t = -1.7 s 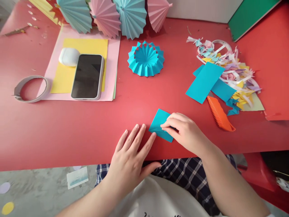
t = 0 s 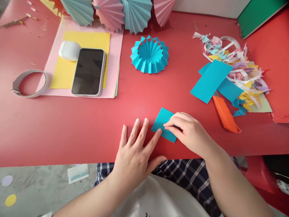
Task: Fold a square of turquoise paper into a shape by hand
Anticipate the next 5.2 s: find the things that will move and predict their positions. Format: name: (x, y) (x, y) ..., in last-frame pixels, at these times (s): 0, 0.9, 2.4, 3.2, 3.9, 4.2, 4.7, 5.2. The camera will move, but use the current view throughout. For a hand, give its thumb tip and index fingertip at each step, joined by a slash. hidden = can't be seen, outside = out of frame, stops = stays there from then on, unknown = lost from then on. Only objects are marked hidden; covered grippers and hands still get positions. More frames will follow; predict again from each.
left hand: (162, 155)/(162, 130) (173, 175)/(166, 137) (173, 165)/(166, 133) (173, 163)/(167, 134) (172, 163)/(168, 134) (171, 162)/(168, 134) (172, 163)/(168, 133) (173, 163)/(169, 133)
right hand: (169, 126)/(166, 129) (168, 125)/(168, 129) (171, 128)/(170, 121) (175, 127)/(179, 130) (175, 127)/(180, 131) (174, 127)/(177, 130) (177, 133)/(171, 126) (177, 133)/(173, 124)

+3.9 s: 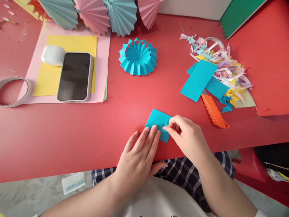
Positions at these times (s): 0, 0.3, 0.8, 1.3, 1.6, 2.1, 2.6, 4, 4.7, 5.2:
left hand: (166, 163)/(161, 134) (166, 162)/(161, 134) (167, 163)/(161, 134) (167, 163)/(162, 134) (167, 162)/(162, 134) (168, 165)/(161, 133) (166, 158)/(161, 132) (169, 163)/(163, 133) (148, 160)/(139, 130) (161, 167)/(157, 134)
right hand: (167, 127)/(172, 130) (166, 127)/(169, 130) (169, 133)/(163, 127) (169, 133)/(165, 125) (168, 130)/(170, 133) (168, 127)/(172, 134) (166, 126)/(171, 134) (168, 130)/(163, 124) (168, 130)/(164, 125) (167, 131)/(168, 125)

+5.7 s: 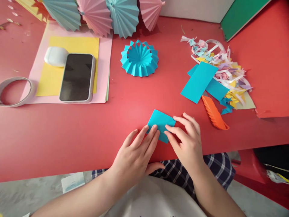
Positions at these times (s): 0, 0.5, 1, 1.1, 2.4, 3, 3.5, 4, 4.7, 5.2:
folded turquoise paper square: (161, 126) (160, 126) (160, 126) (160, 126) (161, 126) (161, 126) (161, 126) (161, 126) (159, 126) (166, 115)
left hand: (164, 164)/(160, 133) (153, 162)/(149, 133) (165, 174)/(161, 137) (166, 174)/(161, 136) (166, 163)/(165, 135) (144, 155)/(150, 133) (143, 156)/(150, 136) (144, 158)/(151, 135) (137, 151)/(140, 130) (158, 113)/(151, 90)
right hand: (168, 132)/(167, 128) (164, 131)/(163, 127) (164, 131)/(163, 127) (164, 131)/(163, 127) (168, 129)/(162, 125) (167, 129)/(163, 126) (168, 129)/(163, 123) (159, 127)/(165, 128) (158, 126)/(164, 129) (169, 116)/(174, 117)

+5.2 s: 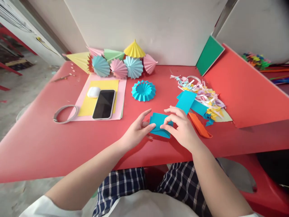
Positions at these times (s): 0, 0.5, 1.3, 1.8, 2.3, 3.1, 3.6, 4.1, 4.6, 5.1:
folded turquoise paper square: (161, 125) (162, 111) (165, 110) (163, 110) (166, 118) (163, 119) (163, 121) (165, 119) (162, 117) (162, 109)
left hand: (155, 123)/(151, 110) (161, 117)/(151, 100) (158, 115)/(159, 111) (160, 118)/(159, 112) (162, 119)/(163, 120) (159, 118)/(158, 122) (160, 119)/(161, 119) (155, 118)/(161, 115) (158, 116)/(161, 114) (158, 115)/(160, 110)
right hand: (162, 125)/(166, 126) (166, 113)/(171, 99) (170, 113)/(169, 106) (167, 115)/(168, 115) (166, 117)/(167, 114) (181, 110)/(184, 101) (166, 119)/(165, 108) (173, 114)/(170, 106) (170, 117)/(164, 110) (176, 114)/(167, 110)

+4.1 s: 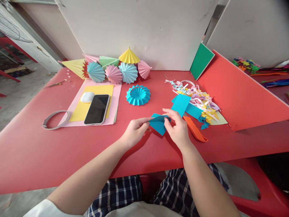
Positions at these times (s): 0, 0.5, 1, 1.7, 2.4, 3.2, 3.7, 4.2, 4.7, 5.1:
folded turquoise paper square: (158, 123) (155, 121) (155, 113) (156, 113) (158, 116) (156, 114) (156, 114) (157, 116) stops
left hand: (149, 122)/(155, 119) (151, 120)/(154, 118) (151, 119)/(153, 114) (153, 123)/(155, 116) (158, 130)/(156, 113) (155, 127)/(152, 113) (155, 126)/(154, 113) stops
right hand: (166, 118)/(163, 110) (163, 121)/(156, 114) (169, 117)/(159, 114) (165, 119)/(167, 104) (166, 114)/(166, 120) (159, 122)/(158, 120) (159, 123)/(159, 123) (157, 124)/(156, 121) (158, 123)/(156, 118) (161, 121)/(159, 120)

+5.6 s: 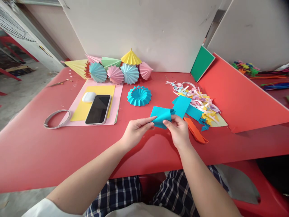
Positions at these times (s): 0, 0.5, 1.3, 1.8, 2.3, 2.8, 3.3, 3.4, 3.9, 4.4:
folded turquoise paper square: (161, 117) (161, 117) (161, 120) (161, 121) (159, 121) (158, 121) (156, 122) (156, 122) (154, 123) (153, 123)
left hand: (154, 124)/(156, 117) (154, 127)/(155, 117) (156, 123)/(151, 110) (157, 123)/(159, 124) (154, 122)/(155, 124) (157, 126)/(153, 110) (155, 124)/(151, 111) (155, 123)/(151, 111) (156, 123)/(149, 108) (155, 123)/(150, 108)
right hand: (163, 120)/(164, 119) (164, 119)/(170, 104) (160, 121)/(171, 104) (165, 117)/(172, 104) (165, 119)/(168, 107) (160, 121)/(169, 104) (164, 118)/(165, 108) (164, 118)/(164, 110) (164, 118)/(161, 114) (165, 119)/(163, 114)

